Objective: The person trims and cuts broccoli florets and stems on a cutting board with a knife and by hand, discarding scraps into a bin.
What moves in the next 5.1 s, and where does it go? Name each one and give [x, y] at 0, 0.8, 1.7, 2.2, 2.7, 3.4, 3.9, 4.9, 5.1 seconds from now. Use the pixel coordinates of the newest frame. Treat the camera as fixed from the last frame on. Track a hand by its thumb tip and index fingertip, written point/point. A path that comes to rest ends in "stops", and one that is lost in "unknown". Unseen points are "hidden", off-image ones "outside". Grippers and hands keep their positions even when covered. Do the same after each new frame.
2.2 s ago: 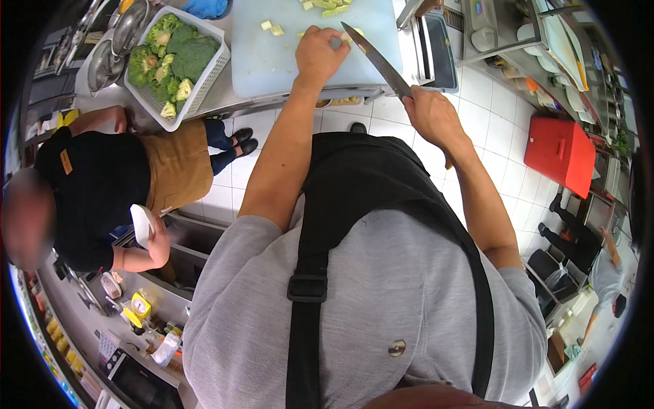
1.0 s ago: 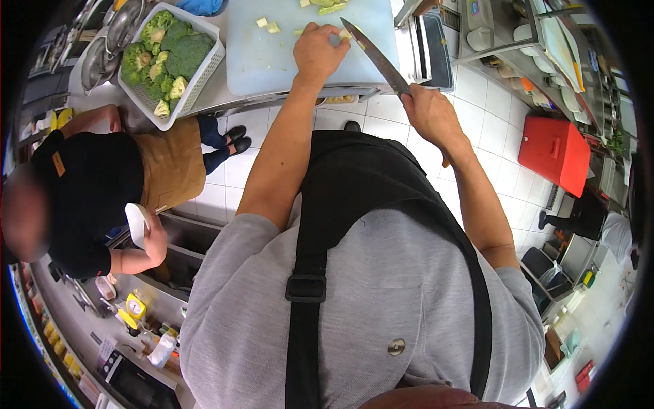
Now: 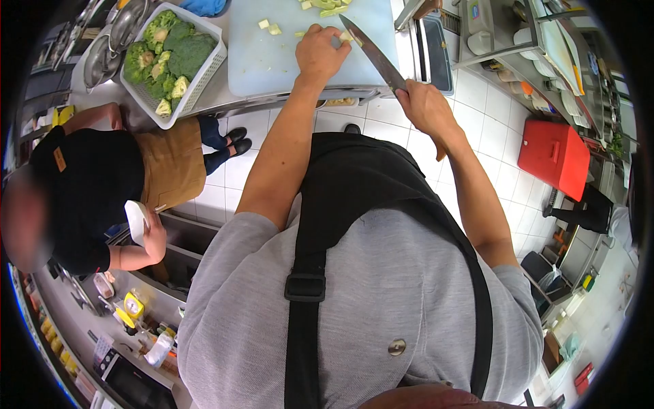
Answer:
chef's knife with orange handle: [391, 76] [416, 83] [393, 83] [391, 82] [395, 81] [392, 80] stops
left hand: [347, 44]/[339, 36] [364, 38]/[350, 22] [346, 44]/[340, 37] stops
right hand: [400, 91]/[409, 95] [421, 97]/[424, 111] [405, 100]/[413, 102] [401, 98]/[409, 99] [407, 98]/[416, 101] [401, 95]/[409, 97] stops

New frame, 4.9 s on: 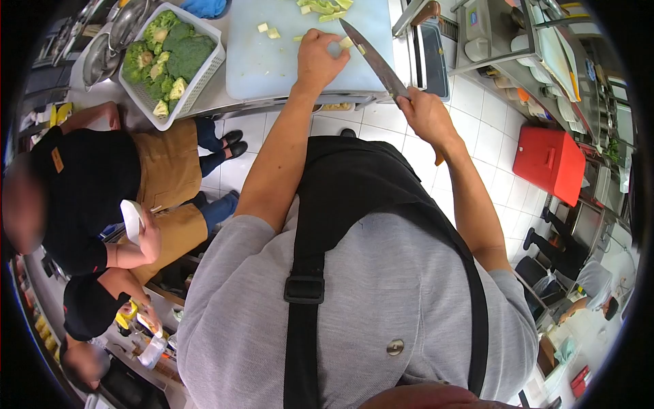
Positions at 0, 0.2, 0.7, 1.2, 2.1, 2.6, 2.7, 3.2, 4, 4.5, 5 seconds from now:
chef's knife with orange handle: [392, 82] [390, 83] [379, 82] [384, 81] [380, 78] [386, 79] [386, 79] [395, 74] [386, 37] [373, 36] [360, 24]
pale broccoli stem piece: [345, 43] [344, 43] [346, 42] [346, 44] [345, 44] [344, 44] [344, 44] [348, 42] [311, 31] stops
left hand: [345, 51]/[339, 40] [344, 51]/[338, 40] [345, 50]/[338, 43] [344, 51]/[339, 39] [345, 50]/[340, 41] [345, 49]/[339, 41] [345, 49]/[339, 41] [344, 51]/[339, 41] [150, 69]/[147, 70] [306, 31]/[297, 21] [313, 41]/[305, 34]
right hand: [401, 98]/[409, 105] [399, 99]/[408, 105] [385, 101]/[392, 97] [397, 100]/[404, 101] [389, 92]/[395, 93] [397, 95]/[403, 97] [397, 95]/[404, 96] [400, 87]/[403, 97] [388, 70]/[388, 59] [375, 66]/[383, 51] [359, 63]/[369, 38]

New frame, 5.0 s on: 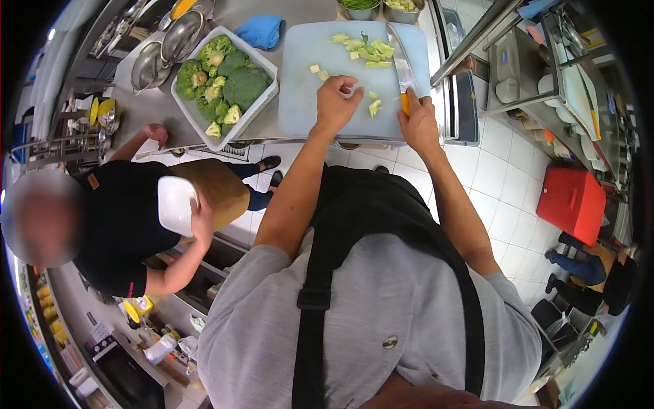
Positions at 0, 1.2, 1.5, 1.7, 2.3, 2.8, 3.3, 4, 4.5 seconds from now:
pale broccoli stem piece: [375, 106] [394, 101] [398, 103] [396, 104] [396, 102] [397, 108] [389, 105] [305, 123] [219, 136]
left hand: [362, 89]/[355, 82] [396, 112]/[391, 92] [391, 110]/[388, 91] [387, 107]/[384, 87] [392, 114]/[385, 87] [392, 118]/[385, 92] [383, 123]/[371, 88] [312, 137]/[293, 105] [230, 143]/[217, 118]
right hand: [401, 113]/[411, 90] [406, 109]/[397, 99] [411, 108]/[402, 96] [410, 108]/[402, 95] [413, 106]/[409, 97] [408, 113]/[402, 102] [401, 112]/[394, 101] [328, 128]/[321, 119] [296, 109]/[289, 91]

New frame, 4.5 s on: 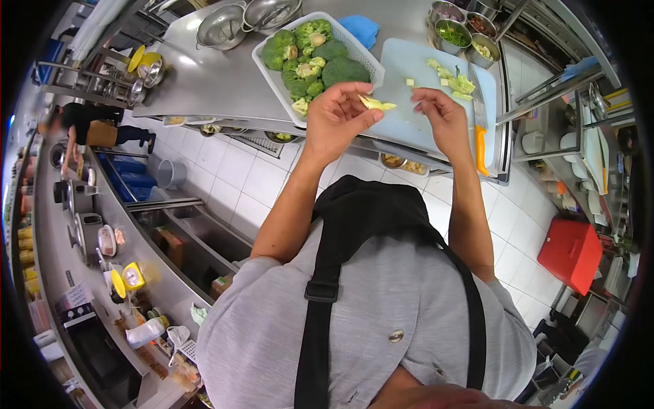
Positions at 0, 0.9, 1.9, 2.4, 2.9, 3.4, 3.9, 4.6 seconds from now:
chef's knife with orange handle: [479, 115] [482, 116] [479, 116] [490, 121] [475, 115] [494, 155] [455, 138] [537, 208]
pale broccoli stem piece: [376, 104] [332, 88] [244, 91] stops
pile of broccoli trimmings: [454, 81] [454, 81] [454, 81] [454, 81] [444, 87] [449, 116] [452, 108] [528, 161]
left hand: [379, 116]/[371, 88] [334, 95]/[326, 75] [241, 92]/[241, 94] [225, 104]/[228, 103] [434, 119]/[407, 74] [459, 131]/[461, 98] [464, 118]/[463, 101] [538, 169]/[538, 160]
right hand: [421, 111]/[419, 93] [477, 139]/[481, 134] [474, 139]/[480, 139] [480, 140]/[486, 135] [483, 134]/[481, 125] [494, 174]/[486, 177] [452, 150]/[449, 156] [532, 219]/[530, 220]

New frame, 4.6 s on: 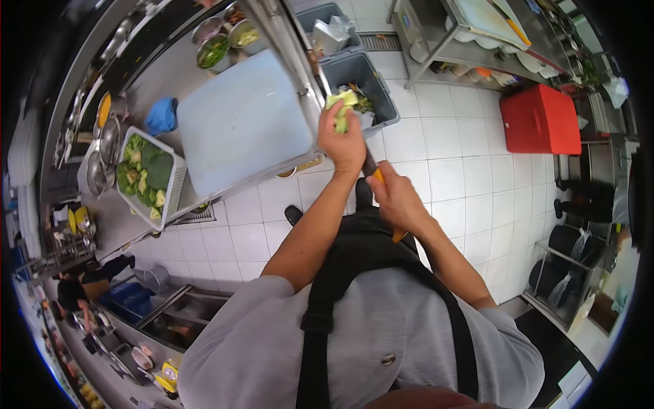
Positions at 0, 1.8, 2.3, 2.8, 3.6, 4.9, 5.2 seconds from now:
chef's knife with orange handle: [368, 162] [404, 213] [276, 173] [259, 120] [259, 103] [279, 119] [281, 123]
large broccoli head: [159, 169] [159, 169] [159, 169] [159, 169] [136, 167] [204, 120] [203, 120]
left hand: [348, 111]/[342, 101] [142, 200]/[136, 199] [139, 183]/[129, 177] [139, 190]/[137, 190] [132, 161]/[123, 164] [192, 129]/[182, 122] [203, 119]/[186, 118]
right hand: [370, 178]/[378, 174] [409, 233]/[408, 234] [290, 194]/[292, 189] [274, 134]/[276, 125] [273, 119]/[275, 107] [288, 133]/[298, 129] [291, 133]/[300, 130]

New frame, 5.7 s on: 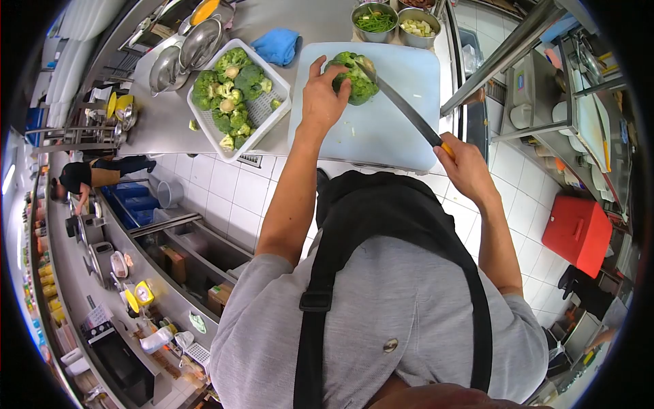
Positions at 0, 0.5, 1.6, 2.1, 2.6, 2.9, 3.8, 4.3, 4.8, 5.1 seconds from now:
chef's knife with orange handle: [423, 127] [420, 117] [421, 150] [419, 152] [411, 139] [417, 138] [423, 146] [424, 149] [417, 148] [422, 150]
large broccoli head: [353, 79] [353, 78] [358, 93] [358, 93] [358, 94] [354, 87] [360, 92] [363, 92] [366, 94] [358, 91]
small broccoli floret: hidden hidden hidden hidden [337, 93] [262, 81] hidden hidden hidden hidden
small broccoli floret: hidden hidden hidden hidden hidden hidden hidden hidden [353, 101] [320, 85]
left hand: [350, 84]/[343, 68] [353, 85]/[342, 75] [355, 93]/[346, 77] [357, 95]/[350, 80] [340, 88]/[336, 82] [282, 72]/[271, 69] [354, 97]/[342, 78] [360, 98]/[347, 79] [362, 103]/[350, 92] [325, 68]/[326, 72]
right hand: [438, 148]/[446, 150] [441, 139]/[446, 133] [438, 176]/[448, 177] [433, 178]/[443, 177] [429, 164]/[439, 163] [435, 165]/[445, 161] [442, 175]/[453, 177] [441, 177]/[450, 176] [433, 175]/[444, 171] [439, 179]/[451, 175]

